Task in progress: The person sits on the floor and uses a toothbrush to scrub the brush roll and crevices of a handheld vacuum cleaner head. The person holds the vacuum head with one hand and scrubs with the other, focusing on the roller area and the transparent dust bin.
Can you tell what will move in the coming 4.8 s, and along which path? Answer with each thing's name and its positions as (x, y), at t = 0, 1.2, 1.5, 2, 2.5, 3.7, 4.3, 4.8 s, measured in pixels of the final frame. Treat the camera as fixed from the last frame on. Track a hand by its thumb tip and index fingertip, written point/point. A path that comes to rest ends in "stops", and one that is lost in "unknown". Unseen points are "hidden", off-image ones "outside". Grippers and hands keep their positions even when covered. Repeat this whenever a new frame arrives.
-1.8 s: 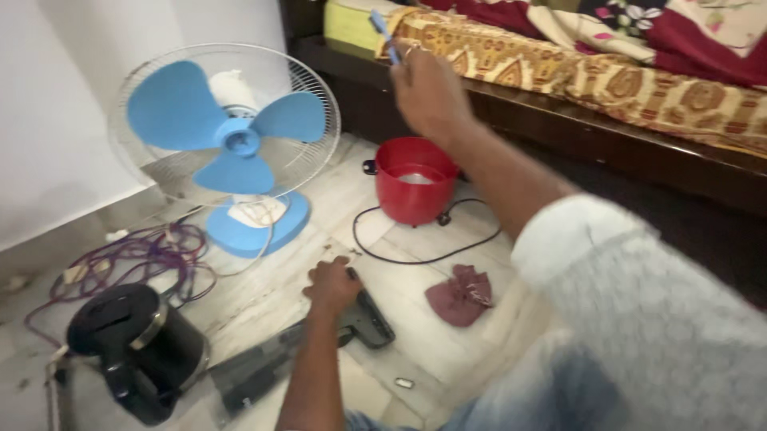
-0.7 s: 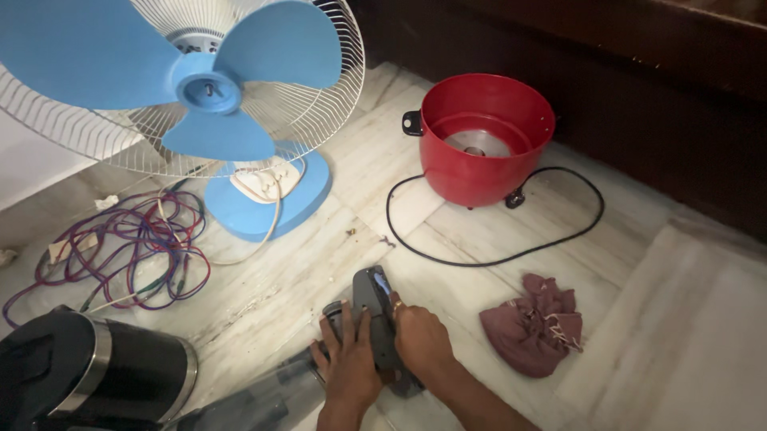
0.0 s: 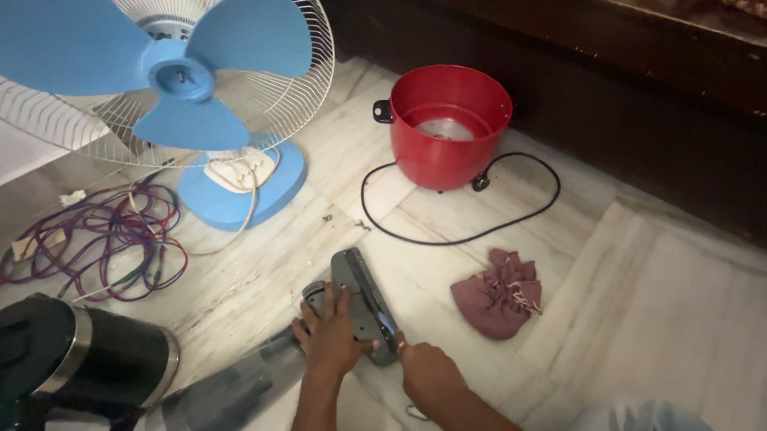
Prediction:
blue toothbrush: (394, 335) (399, 342) (401, 352) (403, 361) (410, 368) (403, 335) (408, 338) (417, 351)
right hand: (414, 364)/(402, 336) (408, 363)/(404, 361) (412, 377)/(410, 363) (421, 403)/(411, 360) (427, 392)/(427, 384) (419, 352)/(416, 352) (421, 356)/(421, 357) (429, 372)/(429, 370)

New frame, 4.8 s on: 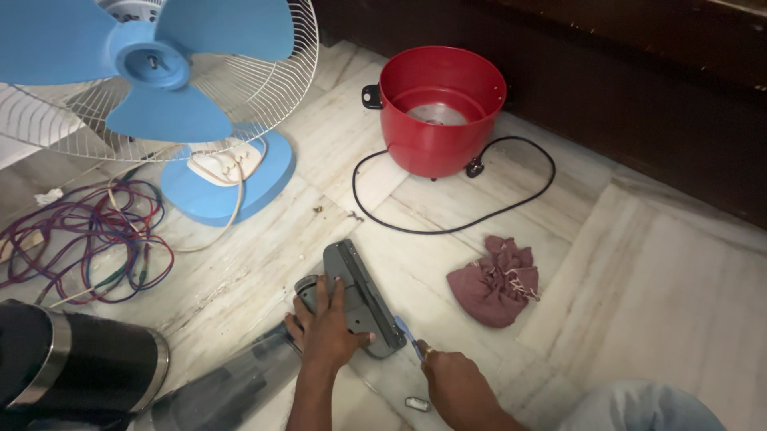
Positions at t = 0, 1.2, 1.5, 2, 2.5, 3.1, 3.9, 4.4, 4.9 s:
blue toothbrush: (413, 342) (415, 341) (410, 357) (414, 360) (414, 350) (393, 347) (379, 345) (390, 346) (389, 358)
left hand: (373, 343)/(337, 281) (373, 340)/(337, 279) (373, 342)/(336, 280) (372, 341)/(337, 279) (372, 341)/(335, 280) (361, 348)/(341, 284) (355, 348)/(338, 285) stops
right hand: (426, 363)/(427, 362) (428, 389)/(424, 348) (435, 390)/(423, 357) (448, 396)/(432, 365) (441, 392)/(423, 359) (408, 374)/(410, 369) (406, 370)/(388, 341) (417, 390)/(398, 351) (426, 391)/(403, 356)

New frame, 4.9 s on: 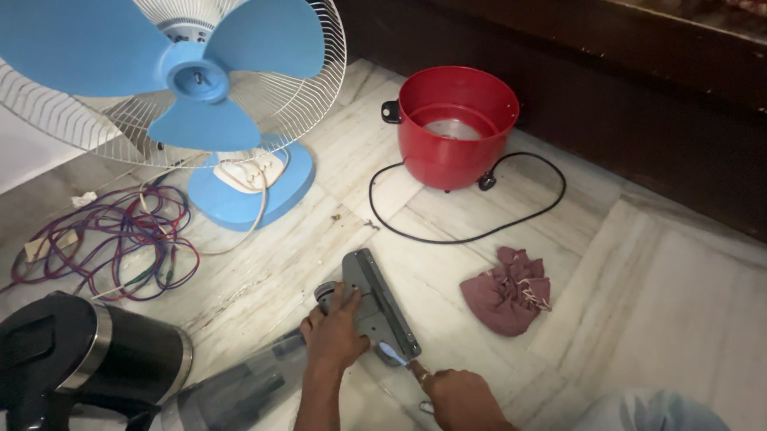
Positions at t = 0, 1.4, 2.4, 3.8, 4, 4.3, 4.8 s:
blue toothbrush: (404, 364) (397, 369) (414, 356) hidden hidden (390, 356) (390, 357)
gray vacuum head with transparent dust bin: (298, 350) (316, 377) (316, 377) (302, 330) (300, 335) (296, 340) (293, 343)
left hand: (371, 351)/(357, 292) (397, 317)/(390, 278) outside/(383, 365) (340, 333)/(340, 314) (342, 352)/(344, 319) stops
right hand: (441, 397)/(418, 363) (421, 394)/(407, 374) (435, 369)/(424, 352) unknown

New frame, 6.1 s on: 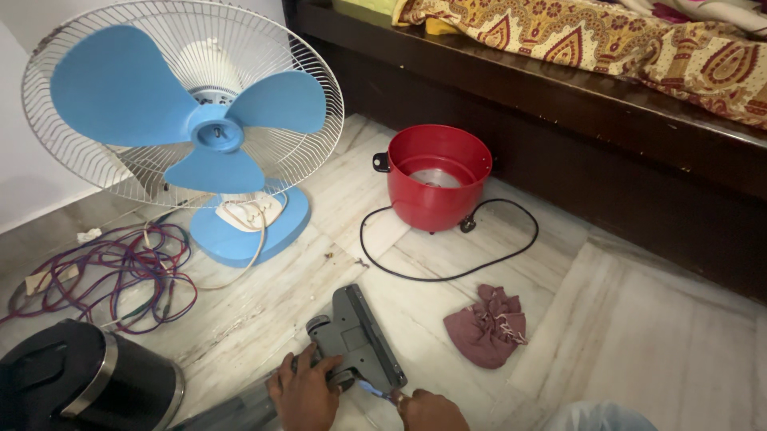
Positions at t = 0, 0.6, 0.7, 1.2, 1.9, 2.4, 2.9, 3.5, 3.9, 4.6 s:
blue toothbrush: (383, 396) (383, 403) (385, 403) (389, 405) (388, 395) (388, 393) (425, 360) (401, 349) (396, 340) (384, 330)
gray vacuum head with transparent dust bin: (292, 378) (288, 394) (287, 392) (287, 391) (286, 392) (289, 394) (286, 404) (293, 390) (288, 391) (283, 415)
left hand: (337, 395)/(340, 360) (333, 396)/(337, 363) (333, 397)/(337, 363) (334, 396)/(337, 364) (331, 396)/(336, 364) (332, 394)/(338, 364) (327, 408)/(312, 357) outside/(167, 428) outside outside
right hand: (405, 410)/(395, 396) (412, 430)/(409, 422) outside/(412, 424) outside/(403, 408) (415, 411)/(408, 403) (418, 414)/(414, 408) (424, 384)/(432, 376) (388, 378)/(399, 367) (388, 364)/(394, 369) (374, 374)/(397, 363)

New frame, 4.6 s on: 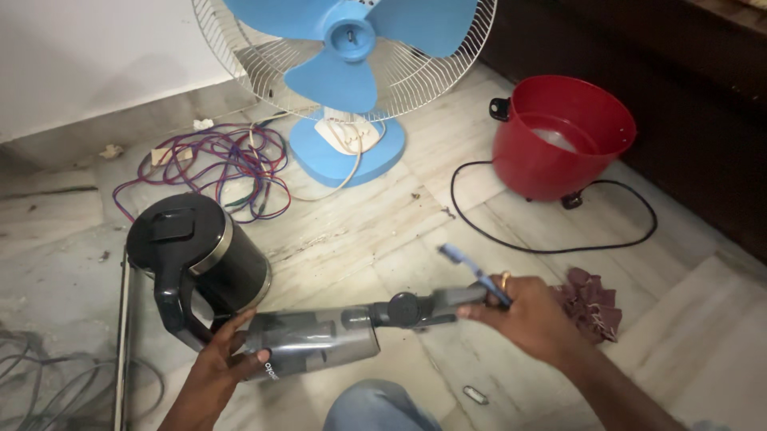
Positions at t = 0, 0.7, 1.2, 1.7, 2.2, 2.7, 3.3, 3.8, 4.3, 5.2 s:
blue toothbrush: (481, 277) (464, 234) (476, 236) (446, 335) (435, 324) (436, 316) (465, 317) (470, 312) (457, 295) (441, 274)
gray vacuum head with transparent dust bin: (363, 326) (380, 321) (375, 323) (369, 330) (367, 323) (363, 319) (365, 315) (362, 317) (364, 318) (368, 321)
left hand: (271, 349)/(254, 312) (291, 360)/(268, 321) (283, 362)/(251, 315) (418, 336)/(399, 289) (408, 322)/(401, 296) (408, 318)/(400, 296) (416, 321)/(408, 278) (416, 320)/(407, 279) (416, 322)/(406, 280) (414, 319)/(384, 277)
right hand: (463, 316)/(486, 312) (452, 246)/(471, 266) (483, 255)/(477, 263) (464, 362)/(453, 338) (459, 357)/(446, 325) (462, 355)/(448, 323) (481, 357)/(474, 334) (480, 338)/(474, 341) (474, 313)/(461, 300) (469, 279)/(449, 271)

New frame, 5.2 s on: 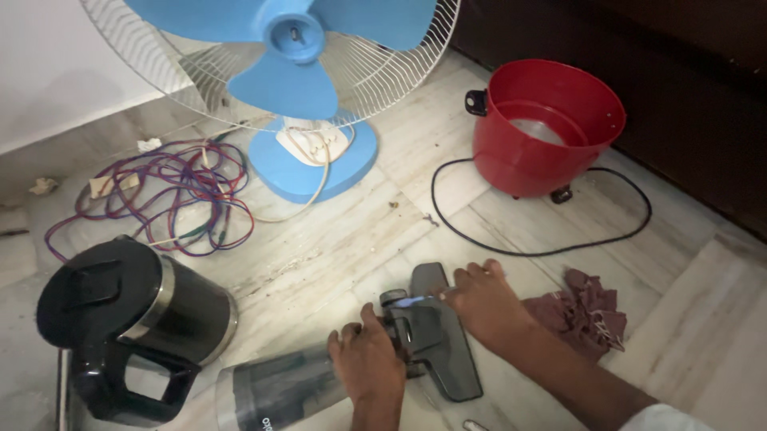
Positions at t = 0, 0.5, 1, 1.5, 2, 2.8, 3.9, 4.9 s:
blue toothbrush: (428, 298) (427, 301) (442, 313) (438, 305) (430, 291) (442, 290) (450, 281) (443, 298)
left hand: (402, 352)/(365, 307) (405, 352)/(367, 307) (401, 354)/(378, 297) (404, 356)/(389, 303) stops
right hand: (460, 302)/(437, 293) (449, 309)/(432, 292) (476, 315)/(447, 305) (477, 312)/(448, 295) (467, 303)/(435, 286) (467, 306)/(456, 299) (467, 300)/(461, 297) (459, 333)/(456, 327)

